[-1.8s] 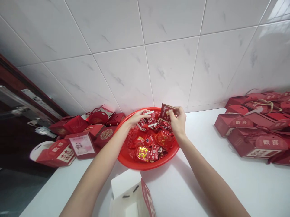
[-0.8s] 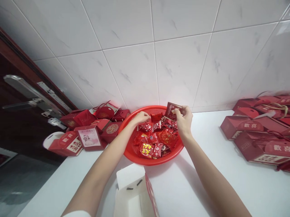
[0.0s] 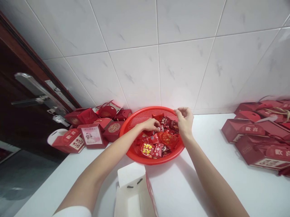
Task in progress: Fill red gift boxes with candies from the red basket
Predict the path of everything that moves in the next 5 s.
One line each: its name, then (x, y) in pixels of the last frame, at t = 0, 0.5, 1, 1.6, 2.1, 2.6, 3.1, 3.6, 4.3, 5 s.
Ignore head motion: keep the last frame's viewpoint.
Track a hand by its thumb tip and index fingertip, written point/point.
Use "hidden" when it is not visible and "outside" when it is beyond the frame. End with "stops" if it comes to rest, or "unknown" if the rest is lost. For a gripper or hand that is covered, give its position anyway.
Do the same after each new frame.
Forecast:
left hand: (159, 131)/(160, 130) (152, 122)/(151, 125) (160, 132)/(164, 131) (160, 124)/(161, 121) (163, 122)/(162, 123) (163, 124)/(163, 123) (159, 134)/(162, 132) (158, 126)/(158, 125) (153, 122)/(151, 125) (160, 118)/(162, 120)
right hand: (177, 110)/(178, 110) (172, 114)/(172, 113) (168, 117)/(168, 116) (166, 119)/(166, 118) (165, 120)/(164, 117) (163, 121)/(163, 118) (166, 120)/(165, 118) (167, 118)/(166, 116) (170, 113)/(171, 114) (174, 113)/(175, 110)

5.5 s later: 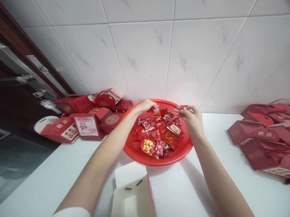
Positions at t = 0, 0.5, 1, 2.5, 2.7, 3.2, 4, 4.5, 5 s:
red candy with white round label: hidden hidden (163, 110) (168, 125) (171, 145) stops
left hand: (156, 108)/(154, 110) (167, 122)/(166, 119) (166, 110)/(162, 114) (163, 128)/(164, 128) (166, 125)/(165, 127) (166, 112)/(163, 114) (168, 109)/(169, 108) (167, 111)/(168, 110) (170, 111)/(170, 112)
right hand: (180, 110)/(185, 108) (181, 112)/(184, 108) (182, 109)/(184, 107) (178, 116)/(174, 114) (181, 113)/(179, 109) (181, 109)/(181, 108) (176, 107)/(173, 107) (174, 108)/(168, 109) (172, 109)/(168, 111)

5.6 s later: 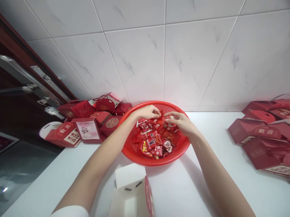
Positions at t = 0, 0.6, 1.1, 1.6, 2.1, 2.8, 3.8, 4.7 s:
red gift box with rope handles: (133, 193) (133, 193) (133, 193) (133, 193) (133, 193) (133, 193) (133, 193) outside
bunch of red wrapped candies: (170, 124) (168, 126) (167, 126) (173, 118) (169, 119) (169, 118) (165, 115) (140, 196)
left hand: (160, 118)/(161, 119) (153, 146)/(160, 135) (163, 114)/(161, 112) (168, 154)/(174, 148) (142, 125)/(145, 123) (154, 130)/(165, 128) (158, 120)/(161, 118) outside
right hand: (164, 119)/(164, 117) (164, 121)/(163, 118) (164, 122)/(162, 116) (170, 115)/(173, 110) (167, 117)/(169, 112) (168, 115)/(170, 109) (163, 114)/(167, 111) outside/(138, 190)

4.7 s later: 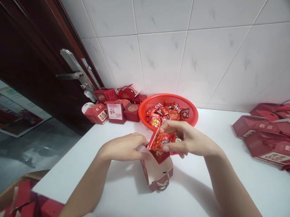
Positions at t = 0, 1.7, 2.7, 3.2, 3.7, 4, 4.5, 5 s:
red gift box with rope handles: (157, 169) (162, 160) (165, 160) (164, 161) (168, 164) (168, 164) (166, 163) (163, 164)
bunch of red wrapped candies: (163, 143) (164, 156) (165, 162) (165, 162) (165, 162) hidden hidden hidden
left hand: (151, 158)/(150, 159) (153, 162)/(159, 149) (153, 163)/(165, 143) (156, 161)/(164, 146) (160, 162)/(166, 156) (166, 168)/(168, 163) (166, 160)/(164, 156) (165, 157)/(158, 151)
right hand: (163, 151)/(164, 137) (158, 142)/(162, 145) (176, 148)/(181, 149) (178, 148)/(182, 151) (185, 160)/(176, 147) (177, 166)/(173, 144) (174, 160)/(173, 144) (173, 169)/(168, 161)

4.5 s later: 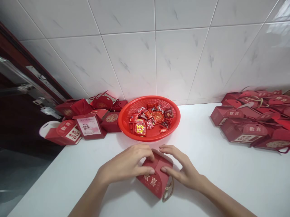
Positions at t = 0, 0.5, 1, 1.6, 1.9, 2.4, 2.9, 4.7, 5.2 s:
red gift box with rope handles: (156, 174) (153, 176) (159, 172) (170, 170) (172, 172) (179, 171) (208, 173) hidden hidden
red gift box with rounded white-lined flaps: (62, 132) (62, 132) (62, 132) (62, 132) (62, 132) (62, 132) (62, 132) (59, 136) (55, 142)
left hand: (154, 173)/(151, 167) (152, 170)/(144, 164) (160, 167)/(158, 155) (169, 164)/(161, 152) (171, 163)/(161, 147) (150, 146)/(160, 128) (229, 198)/(210, 138) (46, 132)/(46, 137) unknown
right hand: (162, 170)/(159, 152) (163, 181)/(157, 173) (174, 157)/(172, 152) (205, 156)/(200, 147) (191, 168)/(187, 163) (188, 153)/(184, 148) (217, 144)/(210, 134) (188, 161)/(184, 158) (185, 162)/(181, 161)

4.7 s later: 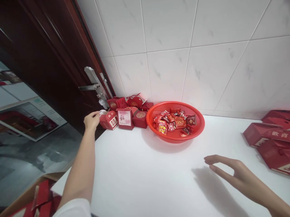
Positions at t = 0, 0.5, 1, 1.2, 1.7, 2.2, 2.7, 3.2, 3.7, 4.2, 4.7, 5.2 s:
red gift box with rounded white-lined flaps: (108, 119) (107, 123) (105, 126) (133, 146) (186, 171) (180, 171) (178, 165) (180, 163) stops
right hand: (210, 165)/(205, 164) (205, 167)/(201, 167) (202, 167)/(197, 167) (198, 165)/(191, 161) (198, 166)/(199, 157) (205, 154)/(202, 163) (203, 146)/(201, 159) (199, 111)/(198, 115) (192, 108)/(192, 109) (195, 109)/(195, 107) stops

